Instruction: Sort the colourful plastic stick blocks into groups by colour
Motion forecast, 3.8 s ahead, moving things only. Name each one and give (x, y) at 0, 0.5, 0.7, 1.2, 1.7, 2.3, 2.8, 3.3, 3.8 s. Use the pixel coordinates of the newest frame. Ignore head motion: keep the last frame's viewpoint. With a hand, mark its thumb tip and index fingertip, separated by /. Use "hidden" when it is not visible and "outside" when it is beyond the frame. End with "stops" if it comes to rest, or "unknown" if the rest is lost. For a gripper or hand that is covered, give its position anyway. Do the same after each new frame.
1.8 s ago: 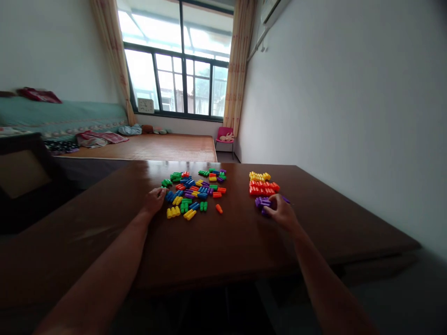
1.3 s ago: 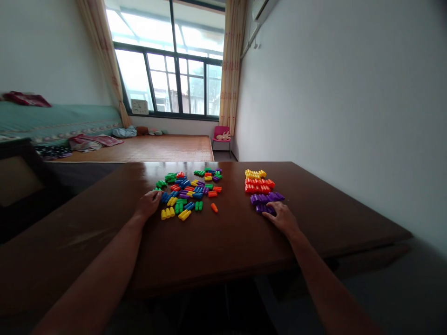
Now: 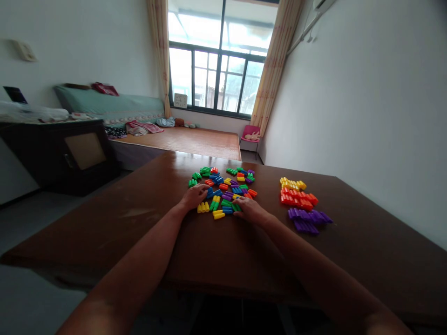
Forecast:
small green stick block: (236, 207) (309, 186) (332, 205) (327, 199) stops
small green stick block: (243, 187) (243, 187) (243, 187) (243, 187) (243, 187) (243, 188) (282, 173) (329, 198) (326, 198)
right hand: (235, 215)/(233, 205) (301, 188)/(303, 187) (330, 201)/(326, 199) (331, 204)/(324, 197) (343, 193)/(345, 187) (246, 186)/(241, 183) (284, 175)/(285, 173) (336, 196)/(340, 195) (321, 197)/(318, 194)

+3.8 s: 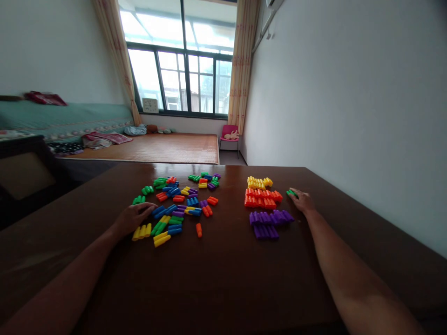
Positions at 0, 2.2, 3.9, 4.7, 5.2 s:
green stick block: (147, 190) (147, 190) (308, 189) (301, 194) (300, 195)
green stick block: (139, 200) (139, 200) (142, 204) (139, 200) (212, 190)
left hand: (157, 208)/(157, 209) (158, 208)/(157, 216) (145, 206)/(146, 200) (142, 204)/(141, 196) (216, 200)/(217, 185)
right hand: (290, 194)/(288, 190) (239, 171)/(239, 169) (307, 183)/(308, 186) (305, 193)/(303, 191) (242, 195)/(239, 190)

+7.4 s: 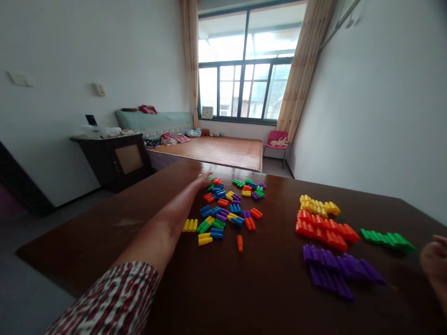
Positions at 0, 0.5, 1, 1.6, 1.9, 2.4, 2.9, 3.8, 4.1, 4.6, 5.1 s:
green stick block: hidden hidden hidden hidden hidden hidden (220, 185) (233, 200) (245, 251) (251, 220) (257, 216)
green stick block: hidden hidden hidden hidden hidden hidden hidden (225, 200) (230, 246) (239, 216) (242, 217)
left hand: (214, 180)/(213, 175) (219, 197)/(222, 190) (226, 188)/(228, 185) (238, 193)/(241, 185) (228, 192)/(230, 189) (218, 205)/(221, 198) (225, 189)/(220, 186) (234, 205)/(229, 201) (238, 265)/(236, 252) (247, 222)/(245, 216) (242, 224)/(240, 215)

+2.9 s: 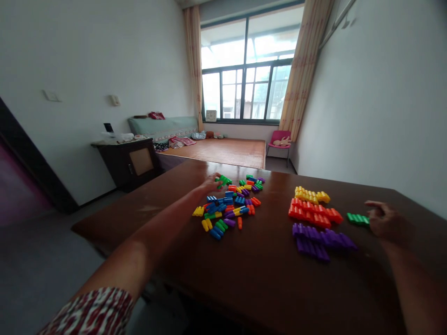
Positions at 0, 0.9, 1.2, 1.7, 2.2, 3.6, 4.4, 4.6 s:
green stick block: (223, 180) (234, 191) (242, 229) (248, 206) (253, 204) (337, 190) (359, 219) (361, 228)
green stick block: hidden (226, 189) (229, 222) (236, 201) (238, 203) (239, 205) (240, 204) (244, 204)
left hand: (227, 182)/(223, 180) (234, 192)/(230, 190) (236, 234)/(235, 228) (244, 205)/(243, 202) (240, 208)/(240, 202) (239, 211)/(244, 200) (240, 211)/(243, 200) (242, 211)/(246, 195)
right hand: (376, 211)/(368, 203) (365, 199)/(361, 188) (327, 194)/(322, 186) (248, 197)/(247, 199) (256, 198)/(256, 199) (330, 194)/(336, 192) (355, 212)/(371, 217) (308, 200)/(308, 199)

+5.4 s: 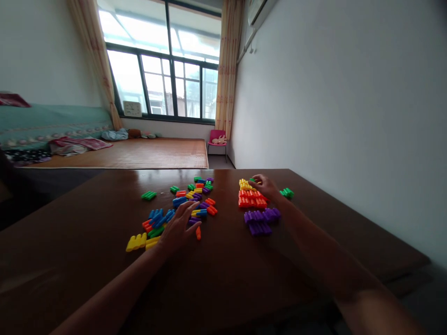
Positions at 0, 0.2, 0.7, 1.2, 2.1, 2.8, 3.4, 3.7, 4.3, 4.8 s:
green stick block: (254, 181) (279, 183) (283, 188) (288, 193) stops
small green stick block: hidden hidden hidden (180, 222) (180, 222) (191, 219) (193, 211) (199, 216) (206, 220) (256, 180)
small green stick block: hidden hidden hidden hidden hidden (178, 216) (184, 218) (185, 223) (181, 226) (181, 226)
left hand: (198, 221)/(199, 203) (196, 220)/(200, 205) (193, 219)/(197, 209) (164, 201)/(168, 193) (166, 227)/(166, 220) (179, 212)/(185, 204) (184, 219)/(182, 214) (182, 221)/(185, 215) (178, 217)/(182, 217) (170, 211)/(174, 209)
right hand: (249, 182)/(252, 180) (275, 184)/(280, 185) (272, 189)/(281, 186) (242, 187)/(240, 186) (180, 230)/(174, 219) (191, 212)/(194, 215) (198, 207)/(200, 208) (202, 210)/(199, 210) (210, 223)/(203, 218) (255, 184)/(255, 179)

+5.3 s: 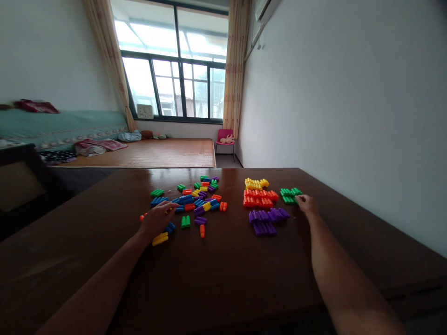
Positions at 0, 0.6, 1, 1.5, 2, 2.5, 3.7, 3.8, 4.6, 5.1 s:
small green stick block: (186, 221) (186, 221) (186, 221) (186, 216) (295, 196) (290, 198) (298, 201) (298, 201) hidden hidden
green stick block: (158, 193) (158, 193) (158, 193) (158, 193) (158, 193) (158, 193) (171, 186) (193, 187) (298, 184) (296, 193)
left hand: (176, 209)/(179, 207) (176, 208)/(180, 207) (175, 209)/(179, 208) (175, 209)/(179, 208) (176, 210)/(179, 209) (178, 212)/(182, 211) (176, 188)/(174, 188) (192, 188)/(192, 187) (226, 203)/(227, 198) (199, 203)/(202, 202)
right hand: (296, 197)/(297, 199) (299, 194)/(299, 192) (205, 222)/(202, 219) (186, 222)/(184, 215) (290, 194)/(290, 190) (287, 199)/(292, 194) (274, 191)/(270, 186) (267, 191)/(263, 187) (298, 184)/(300, 182) (299, 195)/(299, 197)

